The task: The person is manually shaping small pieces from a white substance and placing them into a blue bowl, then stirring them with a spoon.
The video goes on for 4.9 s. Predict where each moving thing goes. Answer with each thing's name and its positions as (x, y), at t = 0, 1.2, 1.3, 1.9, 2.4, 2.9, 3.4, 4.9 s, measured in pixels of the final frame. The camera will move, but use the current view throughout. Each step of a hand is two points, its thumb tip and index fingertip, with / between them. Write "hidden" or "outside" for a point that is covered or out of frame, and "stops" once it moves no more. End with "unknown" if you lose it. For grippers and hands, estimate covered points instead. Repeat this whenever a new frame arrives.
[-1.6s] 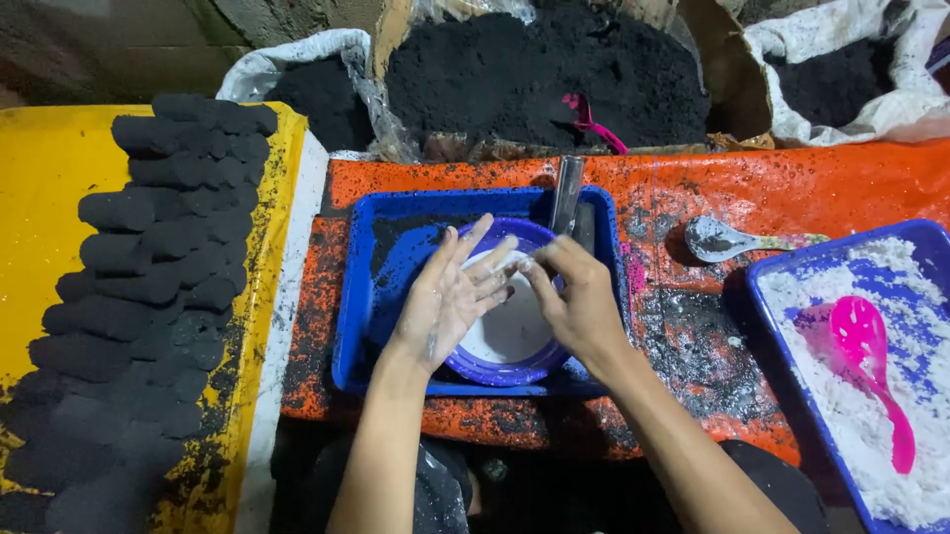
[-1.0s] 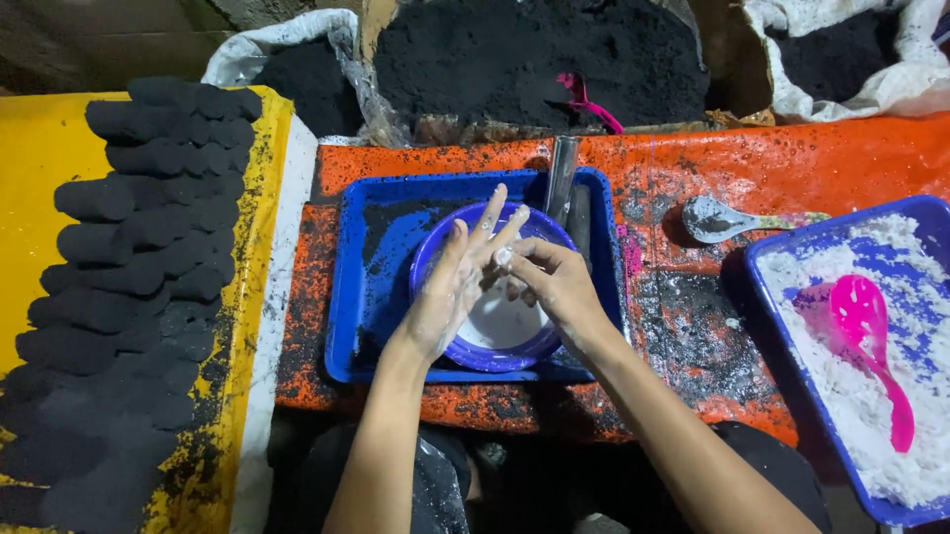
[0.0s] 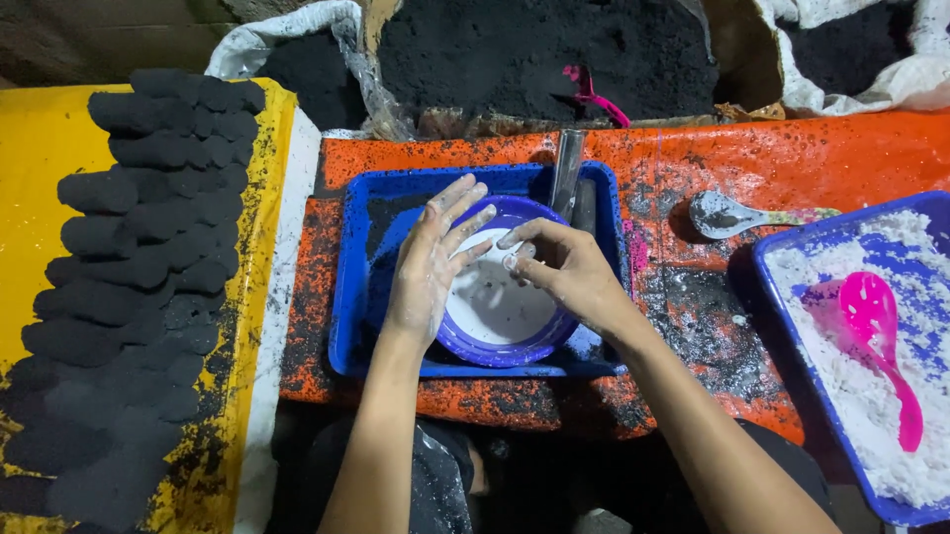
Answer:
left hand: (429, 203)/(469, 176) (502, 246)/(499, 246) (495, 243)/(500, 249) (500, 275)/(498, 246) (507, 266)/(510, 232) (503, 242)/(488, 238) (503, 257)/(490, 259) (491, 235)/(483, 277)
right hand: (514, 263)/(503, 236) (533, 218)/(523, 199) (535, 219)/(522, 199) (530, 219)/(509, 216) (533, 221)/(505, 205) (557, 211)/(502, 199) (659, 224)/(661, 251) (758, 326)/(767, 293)

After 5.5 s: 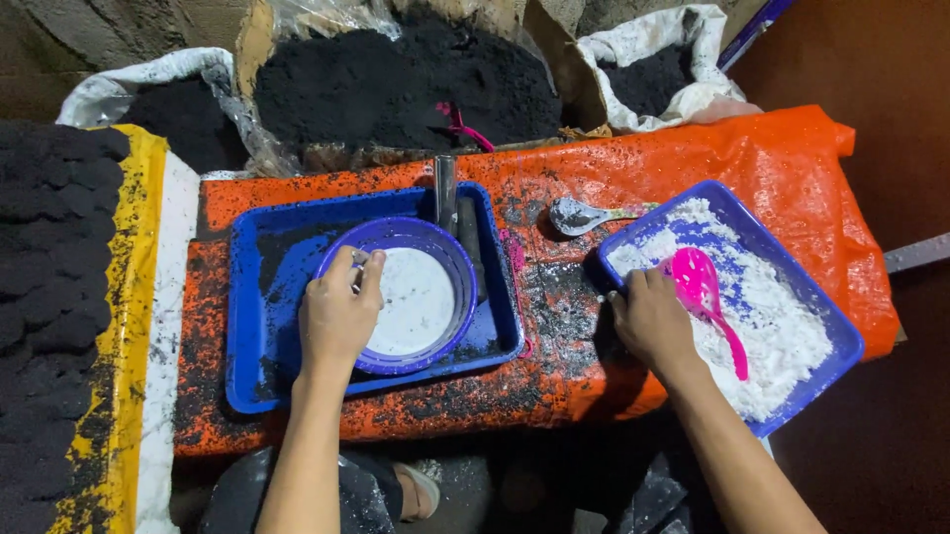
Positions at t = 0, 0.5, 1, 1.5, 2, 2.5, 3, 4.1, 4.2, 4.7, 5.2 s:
left hand: (376, 258)/(373, 276) (372, 257)/(374, 279) (375, 261)/(376, 285) (343, 269)/(372, 297) (327, 261)/(363, 295) (333, 251)/(367, 278) (318, 232)/(340, 263) (324, 231)/(345, 261) (325, 230)/(344, 262) (329, 248)/(330, 270) (364, 273)/(362, 280)
right hand: (612, 300)/(629, 287) (618, 293)/(629, 287) (616, 293)/(631, 292) (613, 283)/(636, 302) (621, 281)/(638, 310) (651, 232)/(669, 251) (393, 289)/(382, 283) (394, 344)/(395, 338) (364, 347)/(371, 332) (374, 349)/(370, 325) (410, 333)/(406, 311)

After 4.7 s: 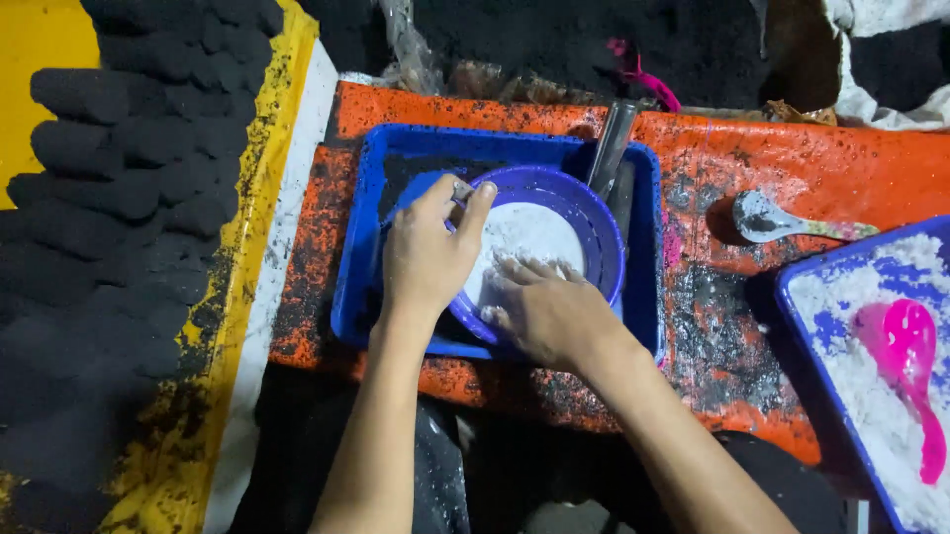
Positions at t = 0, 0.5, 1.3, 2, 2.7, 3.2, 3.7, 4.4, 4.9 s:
left hand: (487, 189)/(475, 215) (515, 229)/(503, 234) (503, 224)/(497, 237) (488, 237)/(495, 232) (479, 265)/(502, 213) (538, 277)/(531, 205) (534, 257)/(523, 223) (532, 219)/(530, 191) (515, 212)/(527, 180)
right hand: (495, 315)/(490, 285) (535, 307)/(534, 280) (519, 264)/(500, 242) (514, 259)/(508, 243) (524, 277)/(511, 252) (543, 214)/(534, 200) (550, 215)/(551, 211) (539, 266)/(540, 234) (549, 235)/(541, 246)

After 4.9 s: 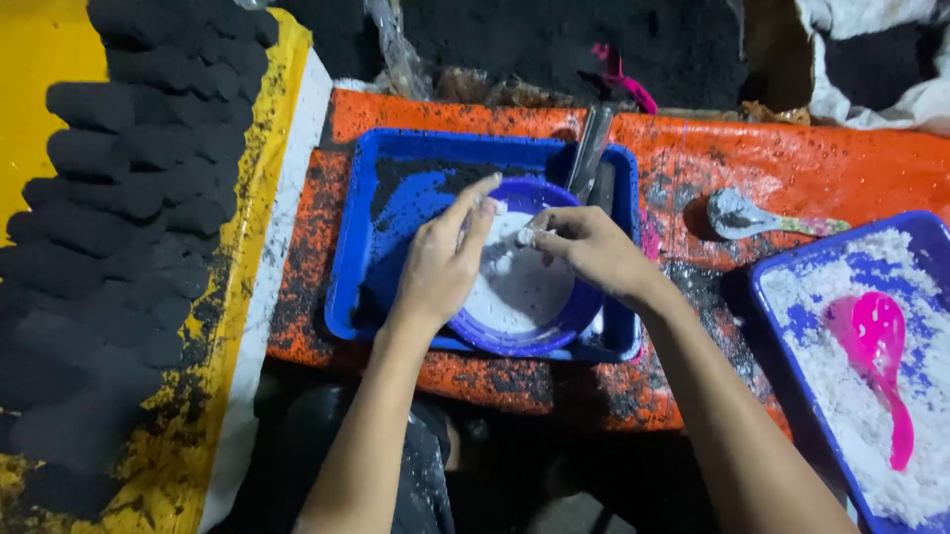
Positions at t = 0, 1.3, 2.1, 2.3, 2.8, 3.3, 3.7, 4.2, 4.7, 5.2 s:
small lump of white paste: (524, 237) (522, 235) (534, 240) (537, 241) (530, 229) (547, 231) hidden hidden hidden hidden
left hand: (491, 212)/(505, 183) (536, 256)/(527, 167) (527, 233)/(515, 238) (528, 238)/(527, 227) (508, 200)/(520, 191) (501, 187)/(518, 192) (502, 183)/(517, 191) (527, 206)/(535, 210) (542, 217)/(526, 216) (525, 245)/(523, 232)
right hand: (529, 234)/(522, 244) (530, 226)/(526, 260) (554, 233)/(554, 206) (551, 246)/(541, 237) (536, 232)/(546, 257) (547, 233)/(543, 225) (524, 274)/(523, 279) (529, 277)/(526, 287) (556, 232)/(535, 213) (602, 182)/(535, 183)

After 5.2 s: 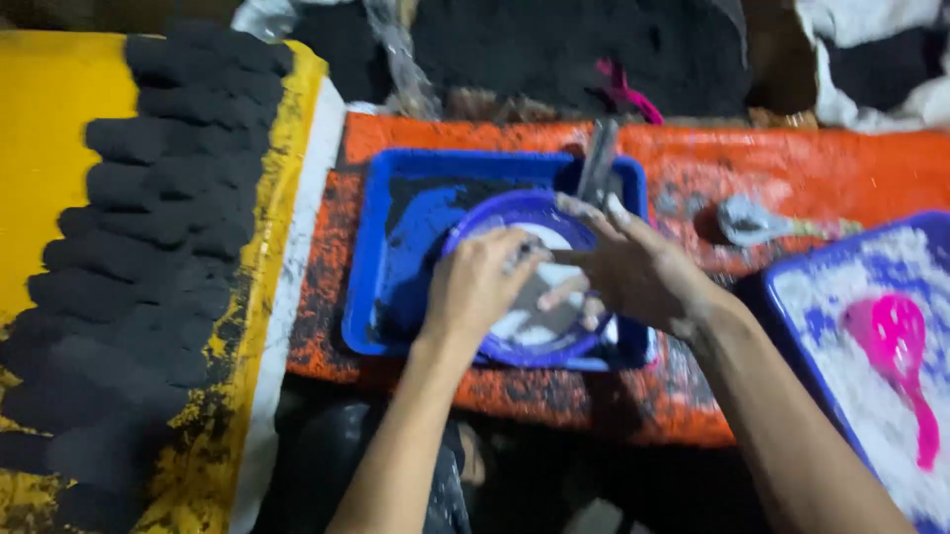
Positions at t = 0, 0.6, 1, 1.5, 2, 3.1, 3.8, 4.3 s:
left hand: (537, 258)/(534, 246) (535, 245)/(521, 259) (515, 268)/(524, 229) (538, 269)/(533, 233) (536, 270)/(537, 200) (536, 252)/(529, 242) (508, 273)/(509, 261) (514, 266)/(512, 258)
right hand: (611, 196)/(546, 198) (605, 225)/(571, 210) (569, 236)/(555, 212) (568, 235)/(556, 219) (562, 245)/(547, 219) (581, 189)/(530, 210) (607, 193)/(543, 204) (595, 200)/(540, 205)

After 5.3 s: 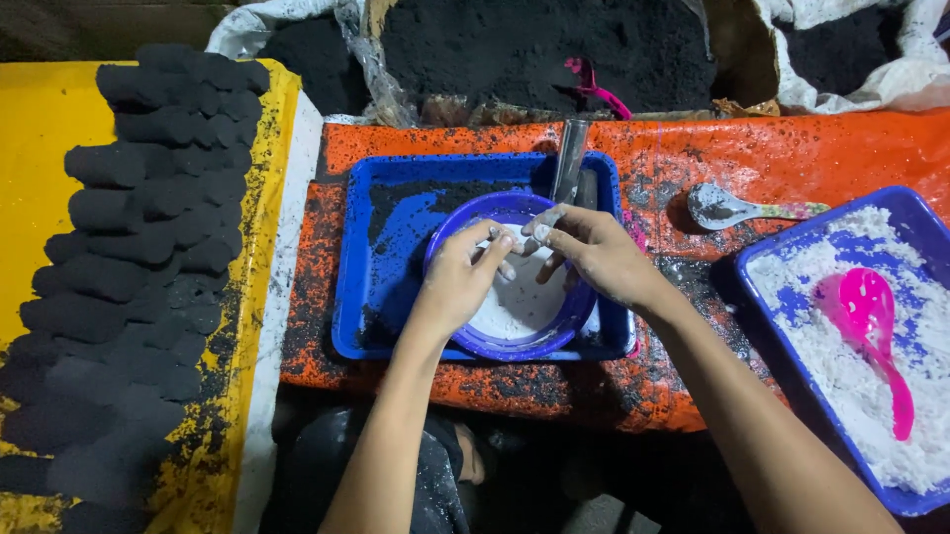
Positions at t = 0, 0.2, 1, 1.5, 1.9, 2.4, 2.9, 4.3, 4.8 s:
left hand: (512, 237)/(523, 239) (509, 245)/(525, 237) (518, 257)/(512, 236) (537, 250)/(528, 247) (495, 238)/(494, 275) (497, 273)/(511, 242) (500, 258)/(500, 241) (492, 247)/(496, 216) (492, 246)/(496, 219)
right hand: (539, 230)/(524, 234) (545, 228)/(530, 231) (595, 206)/(523, 215) (594, 236)/(517, 238) (597, 215)/(534, 208) (540, 302)/(529, 274) (527, 320)/(505, 258) (520, 324)/(497, 241) (527, 284)/(510, 251)

